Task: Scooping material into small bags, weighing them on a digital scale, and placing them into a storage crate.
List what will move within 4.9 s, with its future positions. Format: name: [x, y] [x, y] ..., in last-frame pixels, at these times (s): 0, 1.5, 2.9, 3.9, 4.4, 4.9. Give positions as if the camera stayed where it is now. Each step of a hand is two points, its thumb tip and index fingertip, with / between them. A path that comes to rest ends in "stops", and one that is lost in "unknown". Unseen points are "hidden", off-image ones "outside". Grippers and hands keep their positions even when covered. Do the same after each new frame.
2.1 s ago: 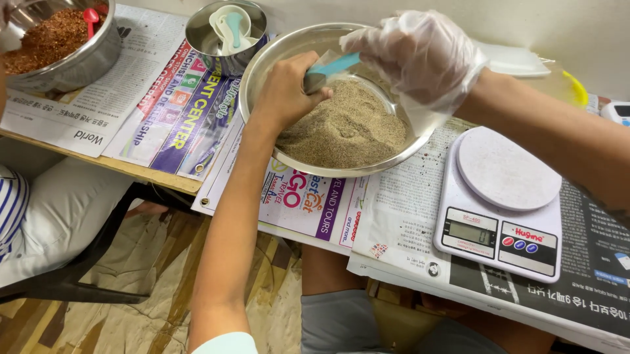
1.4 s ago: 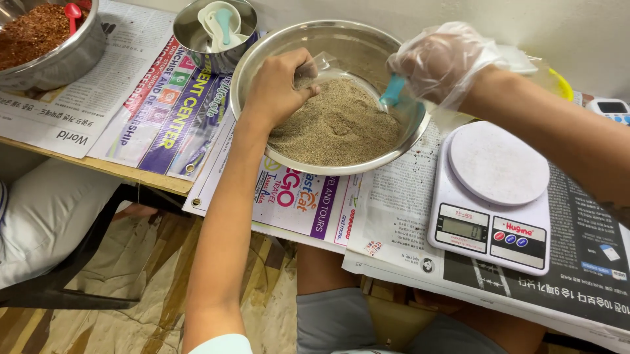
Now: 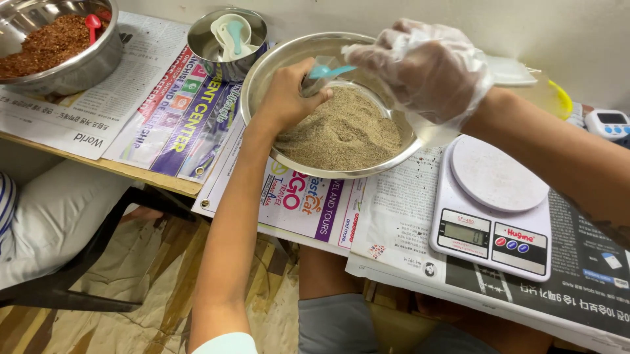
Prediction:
blue plastic measuring spoon: [333, 71] [381, 124] stops
small clear bag of powder: [317, 79] [548, 111] [511, 147] [518, 146] stops
left hand: [330, 97]/[319, 92] [589, 116]/[596, 82] [500, 168]/[510, 143] [510, 158]/[507, 150] [519, 159]/[513, 148] [521, 147]/[518, 148]
right hand: [366, 58]/[358, 46] [511, 140]/[520, 137] [512, 165]/[518, 150] [521, 154]/[522, 146] [519, 159]/[526, 148] [525, 155]/[530, 147]

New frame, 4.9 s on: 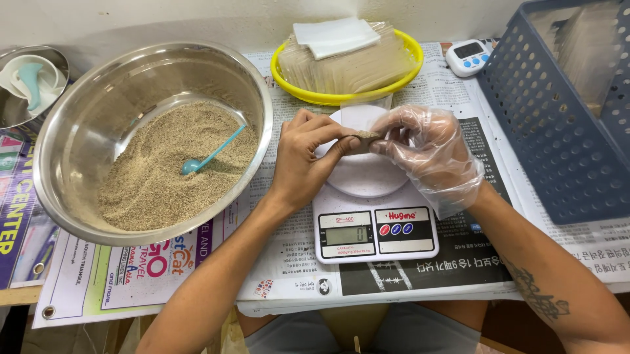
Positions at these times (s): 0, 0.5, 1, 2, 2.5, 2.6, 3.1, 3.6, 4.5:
small clear bag of powder: [362, 135] [363, 135] [364, 134] [369, 128] [364, 127] [364, 129] [359, 146] [367, 145] [365, 149]
left hand: [359, 138]/[359, 139] [364, 156]/[360, 132] [362, 159]/[359, 134] [364, 145]/[354, 144] [363, 147]/[354, 138] [363, 148]/[354, 141] [356, 134]/[357, 137] [368, 142]/[364, 144] [361, 143]/[353, 144]

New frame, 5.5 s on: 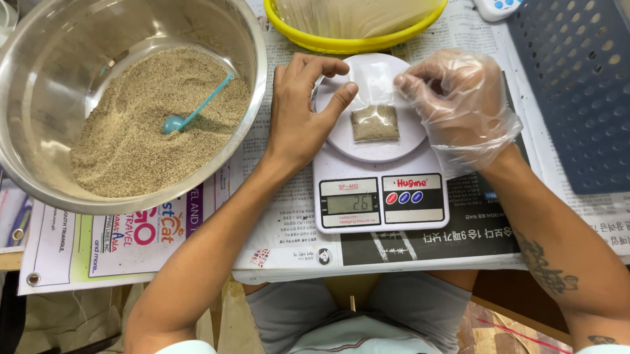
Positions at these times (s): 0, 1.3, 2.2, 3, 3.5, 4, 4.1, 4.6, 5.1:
blue plastic measuring spoon: [199, 108] [199, 108] [199, 108] [199, 108] [186, 104] [233, 92] [227, 69] [130, 47] [141, 64]
small clear bag of powder: [374, 108] [374, 108] [371, 102] [12, 22] [63, 37] [84, 46] [80, 46] [97, 61] [119, 87]
left hand: [353, 86]/[347, 74] [349, 82]/[338, 86] [376, 113]/[371, 72] [63, 48]/[23, 20] [80, 70]/[59, 52] [76, 73]/[45, 55] [71, 72]/[40, 55] [73, 77]/[61, 62] [89, 76]/[92, 78]
right hand: [397, 75]/[403, 82] [406, 75]/[403, 73] [380, 100]/[384, 93] [220, 87]/[192, 69] [252, 68]/[207, 69] [294, 74]/[261, 58] [278, 67]/[252, 35] [171, 3]/[192, 21] [163, 31]/[151, 40]

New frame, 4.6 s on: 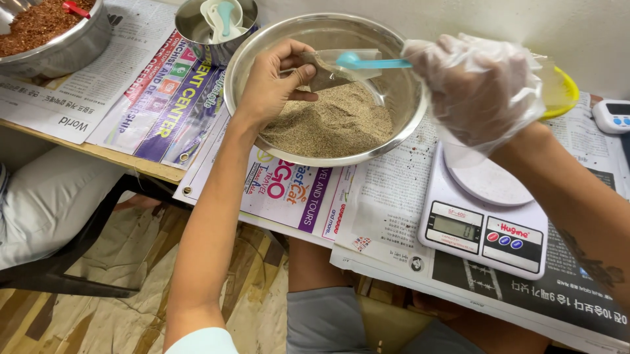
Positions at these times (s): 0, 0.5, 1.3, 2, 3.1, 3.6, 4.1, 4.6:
blue plastic measuring spoon: [376, 63] [353, 76] [388, 46] [349, 60] [368, 85] [369, 123] stops
small clear bag of powder: [335, 65] [326, 86] [293, 42] [322, 67] [284, 46] [341, 46] [549, 124] [521, 148]
left hand: [315, 69]/[316, 59] [315, 72]/[314, 74] [269, 47]/[278, 49] [303, 58]/[307, 60] [266, 46]/[273, 45] [328, 57]/[329, 54] [539, 146]/[535, 119] [491, 158]/[500, 134]
right hand: [427, 47]/[424, 60] [385, 61]/[375, 63] [432, 28]/[419, 42] [380, 46]/[374, 56] [393, 69]/[396, 85] [427, 97]/[418, 85] [548, 130]/[558, 119] [526, 159]/[537, 143]

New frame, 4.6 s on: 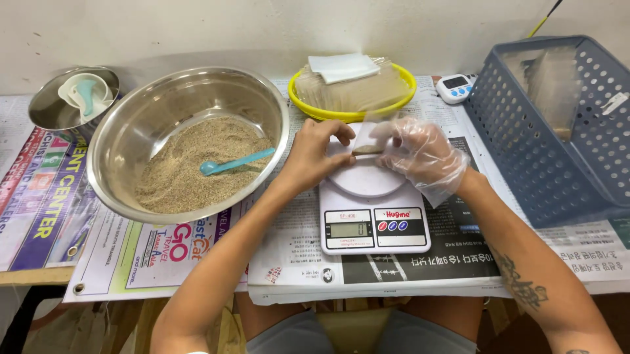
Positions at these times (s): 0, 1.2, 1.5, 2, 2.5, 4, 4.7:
small clear bag of powder: [368, 144] [367, 141] [366, 145] [364, 148] [364, 156] [363, 154] [367, 146]
left hand: [353, 157]/[351, 135] [359, 156]/[355, 132] [357, 156]/[354, 140] [354, 146]/[354, 148] [353, 155]/[346, 156] [341, 137]/[336, 132] [361, 147]/[354, 146]
right hand: [372, 152]/[374, 137] [371, 156]/[374, 146] [373, 159]/[376, 147] [375, 151]/[374, 146] [378, 156]/[380, 127] [389, 131]/[391, 125] [372, 148]/[382, 118]

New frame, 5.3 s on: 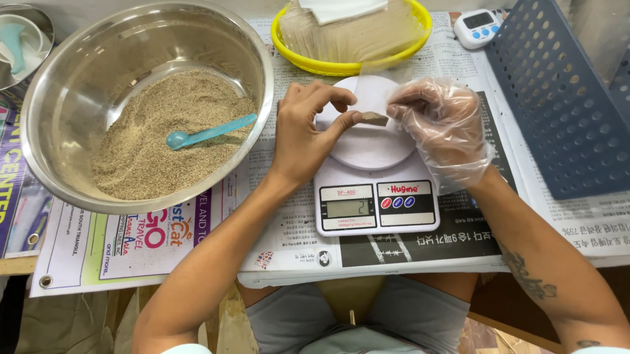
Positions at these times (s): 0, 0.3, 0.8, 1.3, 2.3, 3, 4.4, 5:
blue plastic measuring spoon: [212, 132] [212, 132] [212, 132] [212, 132] [212, 132] [212, 132] [204, 100] [228, 18]
small clear bag of powder: [373, 109] [374, 117] [369, 124] [366, 123] [367, 124] [371, 125] [49, 53] [95, 63]
left hand: [364, 114]/[355, 103] [361, 111]/[358, 116] [357, 121]/[348, 122] [346, 104]/[332, 85] [370, 126]/[351, 86] [371, 145]/[364, 85] [68, 75]/[26, 47] [91, 78]/[74, 60]
right hand: [385, 102]/[389, 98] [382, 107]/[385, 92] [380, 114]/[389, 89] [399, 92]/[405, 80] [385, 106]/[384, 95] [383, 115]/[388, 101] [246, 85]/[243, 73] outside/[304, 22]

